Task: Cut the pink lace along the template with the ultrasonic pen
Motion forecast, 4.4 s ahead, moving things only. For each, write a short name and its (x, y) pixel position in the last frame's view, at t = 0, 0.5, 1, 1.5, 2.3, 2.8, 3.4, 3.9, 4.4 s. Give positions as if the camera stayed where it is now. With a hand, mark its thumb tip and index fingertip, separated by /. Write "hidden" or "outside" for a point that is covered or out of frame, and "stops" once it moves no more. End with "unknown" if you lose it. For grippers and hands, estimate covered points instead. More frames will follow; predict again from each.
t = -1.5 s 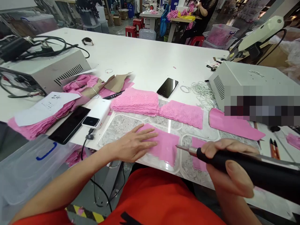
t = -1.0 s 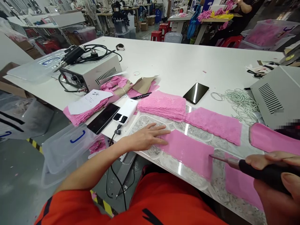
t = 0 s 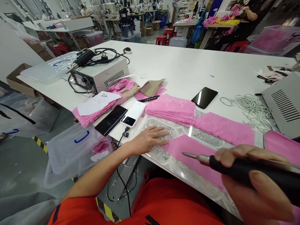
black ultrasonic pen with metal tip: (272, 180) (227, 163) (218, 158) (238, 156) (233, 152) outside (284, 146) (285, 144) outside
left hand: (149, 141)/(167, 144) (152, 141)/(166, 146) (153, 143)/(166, 147) (150, 137)/(162, 143) (155, 143)/(164, 148) (156, 140)/(170, 142) (176, 151)/(183, 146) (175, 148)/(183, 147) (173, 148)/(185, 145)
right hand: (250, 168)/(252, 159) (193, 149)/(197, 144) (190, 148)/(194, 144) (205, 143)/(209, 139) (193, 140)/(197, 137) (256, 135)/(264, 132) (230, 129)/(236, 127) (236, 127)/(242, 126) outside

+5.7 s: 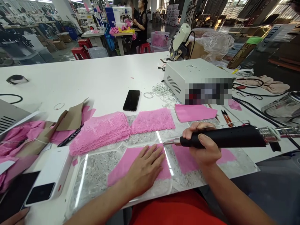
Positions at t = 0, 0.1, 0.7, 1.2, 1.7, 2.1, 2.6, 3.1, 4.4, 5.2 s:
black ultrasonic pen with metal tip: (230, 137) (229, 137) (227, 138) (226, 140) (224, 140) (225, 139) (224, 139) (224, 138) (234, 150) (230, 146)
left hand: (162, 166)/(167, 155) (162, 166)/(166, 156) (162, 166)/(166, 156) (162, 168)/(165, 156) (163, 167)/(166, 156) (162, 167)/(165, 156) (162, 167)/(166, 156) (163, 168)/(166, 156) (166, 191)/(171, 177) (166, 190)/(172, 176)
right hand: (200, 135)/(200, 130) (198, 136)/(199, 131) (196, 136)/(196, 131) (196, 137)/(197, 132) (194, 138)/(195, 133) (195, 137)/(196, 133) (193, 137)/(193, 133) (194, 136)/(195, 132) (202, 149)/(200, 142) (197, 146)/(197, 141)

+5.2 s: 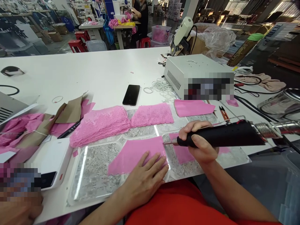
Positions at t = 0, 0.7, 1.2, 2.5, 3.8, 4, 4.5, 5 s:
black ultrasonic pen with metal tip: (225, 135) (241, 152) (226, 137) (181, 130) (153, 136) (151, 136) (146, 143) (135, 151)
left hand: (164, 179)/(169, 167) (164, 181)/(170, 172) (138, 171)/(145, 160) (124, 172)/(129, 161) (115, 182)/(120, 171) (114, 184)/(119, 172) (110, 190)/(115, 178) (110, 190)/(115, 177)
right hand: (194, 136)/(194, 132) (206, 152)/(204, 146) (194, 135)/(195, 130) (155, 131)/(158, 128) (131, 140)/(134, 136) (130, 141)/(133, 136) (123, 148)/(126, 145) (112, 157)/(116, 151)

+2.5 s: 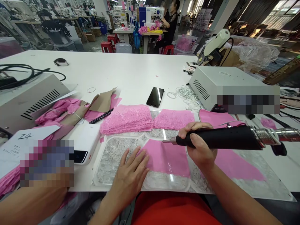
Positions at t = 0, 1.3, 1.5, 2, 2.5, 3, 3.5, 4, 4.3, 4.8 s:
black ultrasonic pen with metal tip: (226, 138) (193, 137) (192, 138) (187, 142) (177, 147) (177, 149) outside outside (294, 147) (289, 143)
left hand: (145, 166)/(151, 157) (137, 174)/(142, 164) (136, 176)/(141, 165) (131, 180)/(137, 170) (132, 180)/(137, 169) (132, 180)/(137, 170) (151, 172)/(161, 164) (206, 178)/(209, 167) (208, 181)/(210, 169) (209, 182)/(210, 170)
right hand: (191, 134)/(195, 131) (165, 137)/(168, 134) (164, 138)/(168, 133) (158, 143)/(162, 140) (149, 148)/(152, 143) (148, 149)/(151, 145) (280, 132)/(280, 127) (258, 139)/(261, 134) (251, 137)/(253, 134) (246, 135)/(250, 134)

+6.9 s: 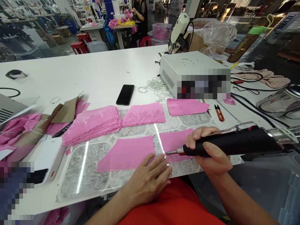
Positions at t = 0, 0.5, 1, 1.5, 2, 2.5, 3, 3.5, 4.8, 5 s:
black ultrasonic pen with metal tip: (237, 142) (244, 130) (240, 126) (262, 129) (263, 128) (288, 129) (279, 127) outside outside outside
left hand: (169, 179)/(172, 169) (165, 160)/(168, 149) (164, 159)/(167, 148) (164, 158)/(170, 148) (165, 158)/(170, 148) (169, 159)/(171, 148) (166, 157)/(170, 147) (168, 158)/(172, 148) (165, 157)/(172, 148) (165, 157)/(171, 148)
right hand: (206, 143)/(205, 137) (211, 126)/(214, 121) (207, 123)/(210, 120) (226, 124)/(230, 120) (225, 123)/(230, 120) (245, 121)/(249, 119) (237, 119)/(242, 119) (285, 136)/(292, 134) (272, 135)/(276, 132) (266, 133)/(271, 132)

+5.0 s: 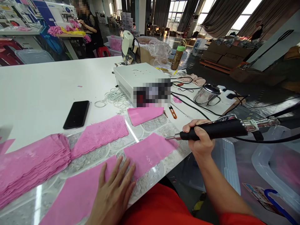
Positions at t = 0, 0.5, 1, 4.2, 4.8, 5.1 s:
black ultrasonic pen with metal tip: (220, 129) (210, 127) (201, 128) (192, 176) stops
pink lace piece: (149, 152) (149, 152) (149, 152) (78, 206) (76, 195) (85, 188)
left hand: (131, 179)/(136, 165) (132, 180)/(137, 166) (135, 181)/(136, 167) outside (38, 196)/(26, 209) (55, 197)/(41, 209)
right hand: (195, 128)/(197, 126) (187, 126)/(190, 123) (180, 126)/(183, 123) unknown

